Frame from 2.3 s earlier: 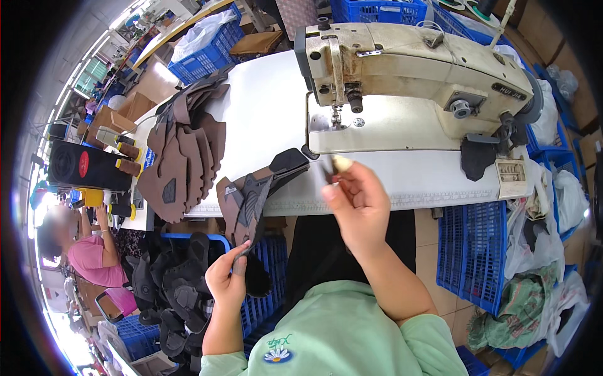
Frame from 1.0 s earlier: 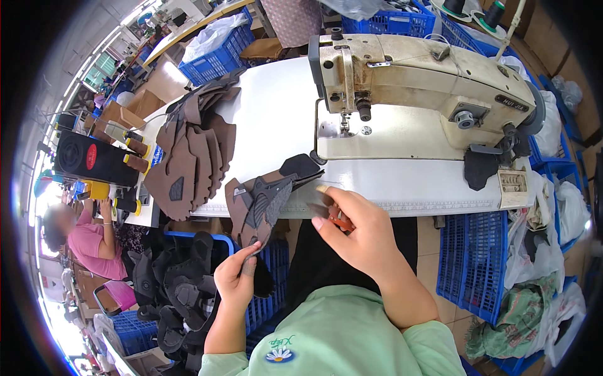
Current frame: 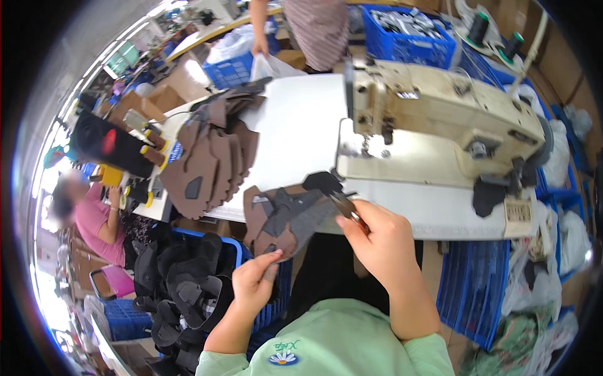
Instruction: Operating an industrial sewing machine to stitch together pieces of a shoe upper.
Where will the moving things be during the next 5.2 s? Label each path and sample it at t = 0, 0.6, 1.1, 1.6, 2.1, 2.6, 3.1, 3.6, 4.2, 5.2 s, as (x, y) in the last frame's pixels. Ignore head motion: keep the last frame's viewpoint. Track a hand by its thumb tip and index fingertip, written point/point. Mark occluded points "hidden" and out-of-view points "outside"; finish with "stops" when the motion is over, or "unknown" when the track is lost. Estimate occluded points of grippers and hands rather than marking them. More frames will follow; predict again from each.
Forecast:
brown and black stitched shoe upper: (283, 212) (227, 169) (234, 161) (237, 162) (242, 158) (199, 146) hidden outside hidden hidden
orange-handled thread snips: (347, 209) (385, 215) (317, 257) (297, 263) (299, 259) (365, 202) (329, 167) (322, 175) (320, 186) (319, 184)
brown shoe upper with black patches: (193, 167) (193, 167) (193, 167) (193, 167) (193, 167) (193, 167) (193, 167) (193, 167) (193, 167) (165, 75)
left hand: (277, 265)/(278, 255) (218, 220)/(221, 210) (216, 170)/(223, 161) (217, 172)/(223, 161) (224, 164)/(230, 154) (200, 177)/(203, 167) unknown
right hand: (342, 223)/(351, 212) (354, 230)/(373, 193) (310, 264)/(306, 238) (288, 273)/(287, 256) (298, 263)/(293, 247) (366, 176)/(357, 182) (318, 157)/(313, 157) (312, 166)/(308, 164) (312, 187)/(310, 176) (319, 185)/(316, 177)

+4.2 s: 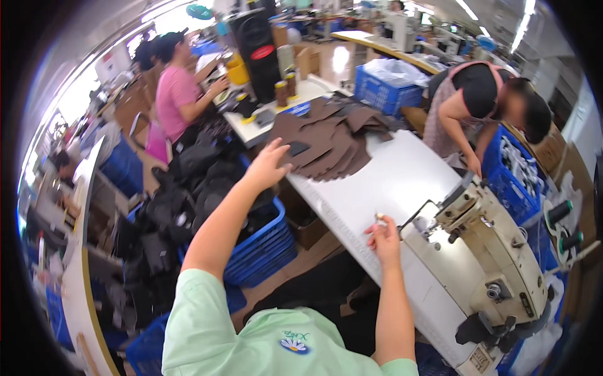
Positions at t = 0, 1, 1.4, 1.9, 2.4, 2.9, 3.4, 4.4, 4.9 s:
orange-handled thread snips: (379, 228) (382, 226) (400, 293) (417, 289) (475, 361) stops
brown shoe upper with black patches: (309, 137) (350, 57) (342, 186) (353, 208) (349, 196) (349, 199) (350, 210) (370, 236) (375, 254)
dark grey fabric patch: (473, 330) (473, 330) (473, 330) (473, 330) (473, 330) (473, 330) (472, 330) (367, 287) (407, 295)
left hand: (287, 169)/(285, 148) (314, 81)/(310, 81) (314, 244)/(309, 214) (319, 256)/(321, 238) (306, 236)/(312, 228) (314, 240)/(320, 235) (320, 249)/(325, 243) (362, 285)/(371, 285) (402, 291)/(411, 292)
right hand: (375, 224)/(378, 216) (381, 227)/(382, 220) (402, 294)/(404, 282) (414, 303)/(418, 297) (473, 365)/(476, 359) (453, 337)/(473, 333) (456, 338)/(467, 336) (395, 301)/(401, 283) (424, 282)/(423, 273)

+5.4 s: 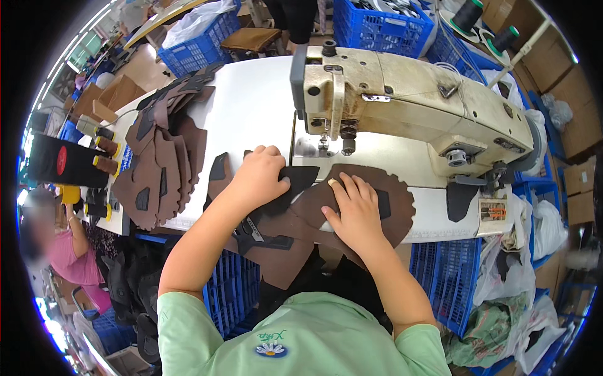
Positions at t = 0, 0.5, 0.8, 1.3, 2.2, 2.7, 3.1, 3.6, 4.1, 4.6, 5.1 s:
brown shoe upper with black patches: (301, 211) (303, 213) (304, 211) (304, 213) (307, 204) (307, 203) (308, 202) (308, 201) (308, 201) (309, 200) (313, 202)
dark grey fabric patch: (297, 181) (311, 177) (311, 169) (312, 168) (312, 158) (312, 155) (307, 155) (309, 154) stops
left hand: (282, 179)/(283, 168) (303, 191)/(308, 169) (306, 185)/(314, 166) (304, 187)/(315, 168) (304, 173)/(314, 153) (305, 171)/(314, 153) (305, 172)/(314, 155) (304, 172)/(314, 159) (306, 173)/(314, 159) stops
right hand: (327, 209)/(336, 183) (327, 207)/(334, 180) (327, 207)/(335, 181) (327, 208)/(334, 182) (330, 191)/(333, 165) (330, 191)/(335, 165) (330, 190)/(334, 164) (329, 190)/(333, 164) (329, 190)/(334, 164) (331, 189)/(336, 167) (335, 188)/(337, 165)

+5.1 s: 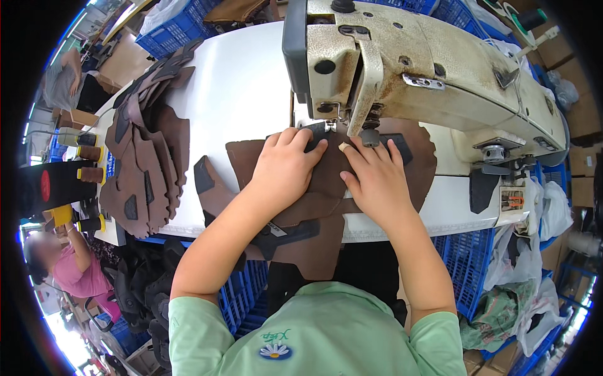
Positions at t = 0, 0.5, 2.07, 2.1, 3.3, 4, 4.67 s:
brown shoe upper with black patches: (320, 196) (326, 188) (332, 182) (332, 182) (332, 174) (328, 165) (337, 168)
dark grey fabric patch: (313, 134) (305, 131) (308, 130) (308, 130) (301, 119) (299, 104) (294, 115)
left hand: (307, 162)/(324, 144) (305, 168)/(318, 147) (313, 169)/(322, 148) (315, 169)/(322, 148) (315, 160)/(317, 142) (313, 138)/(316, 124) (323, 152)/(316, 135)
right hand: (345, 177)/(347, 150) (347, 176)/(350, 148) (351, 171)/(348, 158) (351, 170)/(348, 157) (352, 193)/(354, 161) (341, 177)/(348, 146) (351, 172)/(359, 143)

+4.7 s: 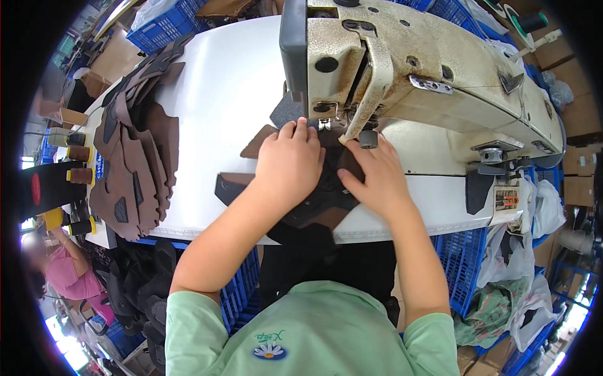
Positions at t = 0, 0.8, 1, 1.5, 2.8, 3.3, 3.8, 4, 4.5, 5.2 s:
brown shoe upper with black patches: (332, 167) (322, 166) (322, 168) (326, 167) (330, 156) (329, 152) (338, 150) (330, 145) (330, 141) (326, 143)
dark grey fabric patch: (287, 113) (293, 113) (292, 112) (291, 114) (288, 104) (287, 107) (278, 117) (274, 107) (265, 103) (263, 104)
left hand: (317, 151)/(310, 134) (298, 179)/(305, 144) (298, 179)/(305, 145) (297, 179)/(303, 145) (313, 160)/(311, 133) (318, 161)/(312, 134) (337, 164)/(311, 138) (301, 138)/(298, 135) (307, 137)/(305, 124) (304, 136)/(311, 118)
right hand: (345, 172)/(354, 142) (351, 169)/(353, 145) (352, 168)/(352, 144) (353, 169)/(350, 147) (344, 157)/(352, 135) (338, 161)/(351, 144) (359, 151)/(360, 137) (355, 165)/(350, 144) (312, 177)/(312, 158) (323, 187)/(317, 163)

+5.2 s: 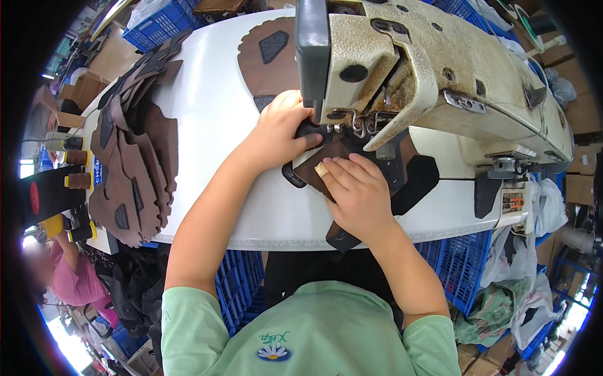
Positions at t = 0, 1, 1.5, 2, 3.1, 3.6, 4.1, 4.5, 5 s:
brown shoe upper with black patches: (334, 146) (335, 144) (334, 138) (337, 135) (323, 136) (323, 138) (320, 135) (324, 135) (325, 134)
dark grey fabric patch: (267, 103) (267, 101) (268, 93) (269, 90) (317, 153) (318, 151) (317, 149) (318, 148) (321, 145)
left hand: (311, 137)/(318, 118) (317, 136)/(304, 127) (318, 127)/(309, 115) (314, 129)/(318, 107) (294, 163)/(312, 140) (298, 161)/(310, 137) (294, 160)/(308, 137) (297, 159)/(310, 137) (301, 154)/(311, 132)
right hand: (332, 192)/(326, 167) (333, 188)/(326, 162) (333, 175)/(326, 150) (324, 174)/(321, 149) (352, 175)/(349, 165) (354, 172)/(345, 155) (352, 172)/(341, 155) (351, 174)/(342, 154) (353, 168)/(342, 154)

